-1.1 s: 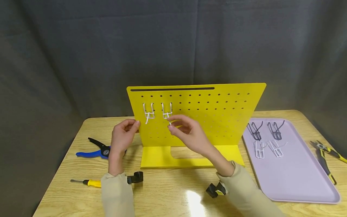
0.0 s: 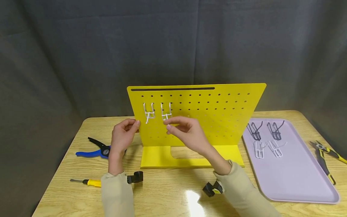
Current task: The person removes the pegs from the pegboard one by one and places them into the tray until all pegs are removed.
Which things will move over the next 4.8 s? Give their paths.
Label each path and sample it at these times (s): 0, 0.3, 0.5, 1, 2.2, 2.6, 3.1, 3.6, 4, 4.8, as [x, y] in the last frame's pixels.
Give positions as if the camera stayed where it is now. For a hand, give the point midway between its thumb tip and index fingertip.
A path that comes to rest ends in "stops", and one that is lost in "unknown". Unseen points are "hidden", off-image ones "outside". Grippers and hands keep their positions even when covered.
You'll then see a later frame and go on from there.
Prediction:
white wire peg hook: [166, 115] [168, 115] [172, 117] [185, 121] [221, 132] [247, 133] [284, 145] [302, 156] [300, 159] [298, 155]
right hand: [168, 125] [170, 125] [174, 127] [186, 131] [222, 138] [247, 138] [280, 147] [299, 151] [299, 152] [297, 148]

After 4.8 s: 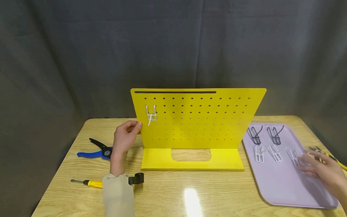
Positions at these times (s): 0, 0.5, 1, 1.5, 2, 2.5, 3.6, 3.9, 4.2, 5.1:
white wire peg hook: [152, 116] [152, 116] [152, 116] [152, 116] [152, 116] [152, 116] [151, 114] [149, 117] [152, 118] [186, 134]
right hand: [296, 152] [290, 133] [226, 137] [187, 135] [165, 131] [150, 126] [150, 124] [149, 126] [151, 128] [187, 142]

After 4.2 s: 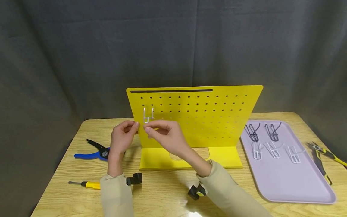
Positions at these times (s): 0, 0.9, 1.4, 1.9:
white wire peg hook: [149, 118] [183, 133] [221, 138] [267, 151]
right hand: [148, 128] [185, 141] [219, 143] [264, 154]

